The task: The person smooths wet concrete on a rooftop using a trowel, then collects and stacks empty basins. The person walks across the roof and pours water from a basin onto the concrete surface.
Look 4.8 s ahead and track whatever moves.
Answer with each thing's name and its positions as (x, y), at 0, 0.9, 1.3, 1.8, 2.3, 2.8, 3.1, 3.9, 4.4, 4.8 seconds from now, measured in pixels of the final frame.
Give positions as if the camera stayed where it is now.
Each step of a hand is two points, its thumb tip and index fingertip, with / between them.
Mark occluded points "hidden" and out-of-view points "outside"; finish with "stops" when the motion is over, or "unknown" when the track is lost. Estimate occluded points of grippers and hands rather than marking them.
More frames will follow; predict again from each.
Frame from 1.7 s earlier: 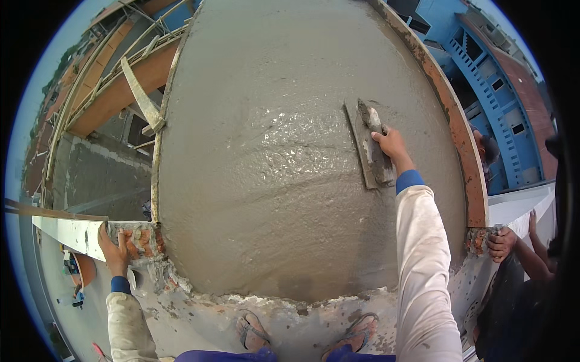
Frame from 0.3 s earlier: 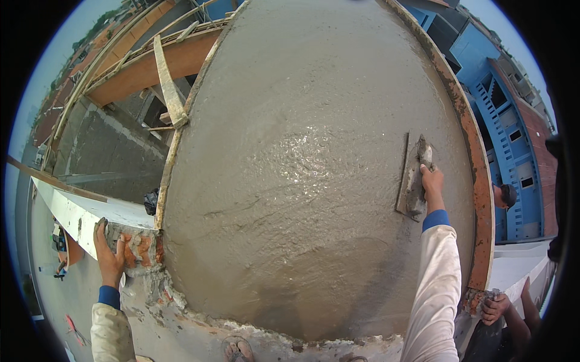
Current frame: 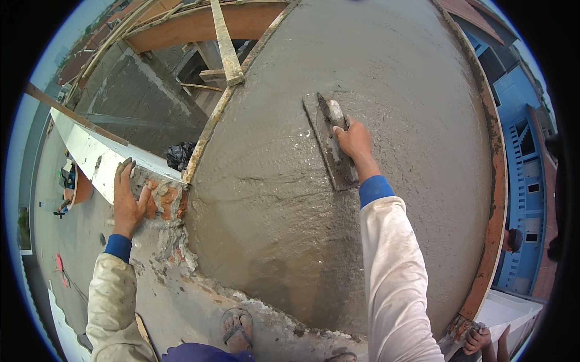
rectangular concrete float trowel: (332, 142) (357, 211) (230, 259) (234, 248) (312, 286) (235, 237) (289, 237) (398, 236) (306, 228) (262, 228)
left hand: (144, 185)/(131, 163) (152, 172)/(130, 152) (152, 170)/(132, 151) (147, 166)/(127, 146) (148, 162)/(129, 143) (143, 164)/(128, 146) (141, 163)/(127, 146) (136, 156)/(125, 140) (138, 161)/(123, 146) (139, 162)/(125, 147)
right hand: (337, 128)/(345, 122) (367, 208)/(376, 199) (243, 258)/(239, 237) (248, 242)/(237, 225) (333, 298)/(335, 277) (228, 240)/(246, 226) (278, 242)/(305, 233) (399, 232)/(413, 234) (304, 226)/(328, 214) (252, 225)/(271, 212)

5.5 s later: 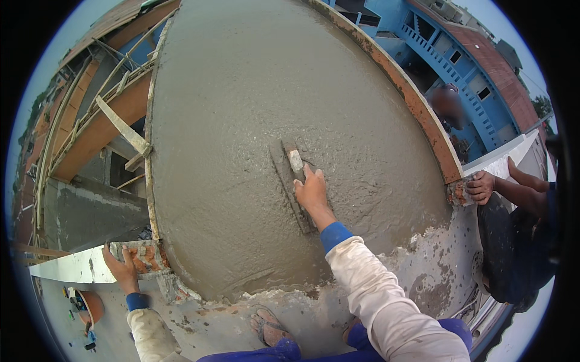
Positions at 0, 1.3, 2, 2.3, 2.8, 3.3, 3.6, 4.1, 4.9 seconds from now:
rectangular concrete float trowel: (297, 186) (383, 143) (259, 187) (173, 196) (217, 174) (211, 210) (243, 295) (231, 305) (206, 286)
left hand: (122, 247)/(106, 242) (124, 263)/(110, 251) (126, 250)/(109, 241) (130, 247)/(112, 240) (132, 244)/(113, 238) (139, 250)/(121, 242) (142, 256)/(126, 246) stops
right hand: (297, 182)/(309, 164) (389, 129)/(393, 131) (258, 180)/(269, 165) (172, 187)/(179, 166) (208, 155)/(219, 157) (206, 199)/(219, 190) (248, 284)/(261, 285) (232, 307)/(250, 308) (208, 295)/(224, 286)

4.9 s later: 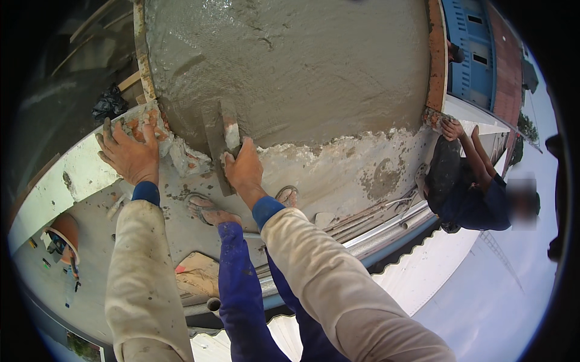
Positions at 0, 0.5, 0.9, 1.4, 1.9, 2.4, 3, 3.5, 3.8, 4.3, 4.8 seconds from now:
rectangular concrete float trowel: (224, 145) (181, 69) (276, 54) (385, 106) (375, 49) (398, 84) (404, 102) (318, 6) (229, 56) (271, 131) (342, 92)
left hand: (146, 123)/(119, 120) (149, 130)/(125, 124) (135, 135)/(111, 132) (260, 172)/(238, 156) (345, 226)/(327, 217) (334, 224)/(316, 215) (319, 235)/(302, 224) (330, 193)/(307, 178) (324, 191)/(297, 178) (308, 204)/(284, 191) (305, 209)/(284, 194)
right hand: (228, 155)/(245, 142) (185, 78)/(195, 68) (271, 49)/(287, 42) (388, 100)/(395, 107) (369, 40)/(378, 46) (404, 77)/(408, 85) (411, 100)/(412, 106) outside (233, 46)/(232, 37) (286, 140)/(279, 127) (344, 94)/(356, 87)

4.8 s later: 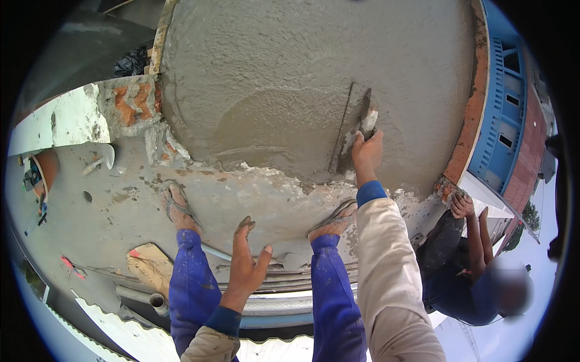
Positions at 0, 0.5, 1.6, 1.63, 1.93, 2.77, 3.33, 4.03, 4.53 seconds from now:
rectangular concrete float trowel: (356, 131) (339, 149) (237, 190) (240, 190) (241, 174) (240, 169) stops
cement-coated mortar bucket: hidden hidden (496, 253) (496, 253) (496, 253) (496, 253) (496, 253) (378, 319) (175, 353)
left hand: (267, 249)/(249, 224) (270, 246)/(253, 225) (136, 286)/(126, 272) (135, 290)/(126, 275) (140, 289)/(130, 273) (118, 269)/(111, 239) (94, 308)/(80, 289) (199, 358)/(180, 345) (144, 339)/(128, 329)
right hand: (359, 134)/(374, 131) (352, 152)/(362, 149) (258, 190)/(262, 194) (259, 189)/(262, 193) (250, 177)/(252, 183) (258, 337)/(259, 336) (290, 317)/(291, 315) (375, 272)/(366, 265) (215, 294)/(222, 296)

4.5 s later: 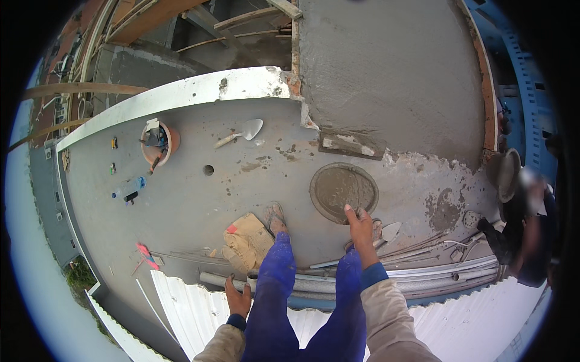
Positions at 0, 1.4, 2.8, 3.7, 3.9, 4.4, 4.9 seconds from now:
cement-coated mortar bucket: (343, 192) (230, 176) stops
cement-coated mortar bucket: (504, 175) (438, 199) (279, 171) stops
cement-coated mortar bucket: hidden hidden (527, 155) (429, 214) (362, 234) (182, 237) (179, 198)
left hand: (247, 286)/(231, 276) (255, 291)/(239, 278) (254, 275)/(239, 262) (280, 288)/(263, 278) (261, 299)/(245, 293) (251, 312)/(241, 310) (254, 316)/(249, 315)
right hand: (347, 207)/(349, 218) (455, 206)/(448, 208) (423, 199)/(420, 199) (446, 220)/(441, 234) (376, 250)/(381, 261) (187, 255)/(205, 251) (169, 223)/(179, 208)

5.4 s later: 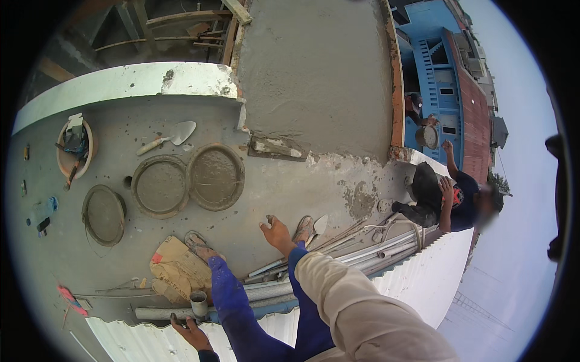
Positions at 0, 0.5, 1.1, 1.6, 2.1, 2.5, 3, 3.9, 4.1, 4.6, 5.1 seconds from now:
cement-coated mortar bucket: (427, 137) (441, 161) (389, 205) (205, 265) (138, 251) (142, 247) stops
cement-coated mortar bucket: hidden hidden hidden hidden hidden hidden (445, 152) (348, 210) (286, 234) (183, 247) (189, 240)
left hand: (188, 318)/(174, 315) (279, 285)/(261, 274) (248, 306)/(227, 302) (210, 349)/(194, 349) (200, 346)/(187, 343) (194, 335)/(179, 331) (267, 283)/(244, 274) (226, 310)/(206, 308) (212, 322)/(192, 322) (206, 339)/(188, 336) (213, 319)/(194, 316)
right hand: (261, 224)/(270, 217) (436, 164)/(429, 164) (400, 210)/(396, 220) (235, 269)/(245, 275) (138, 276)/(149, 269) (205, 258)/(218, 242) (413, 169)/(410, 170) (363, 216)/(364, 224) (306, 244)/(314, 247) (199, 271)/(210, 261) (242, 250)/(248, 235)

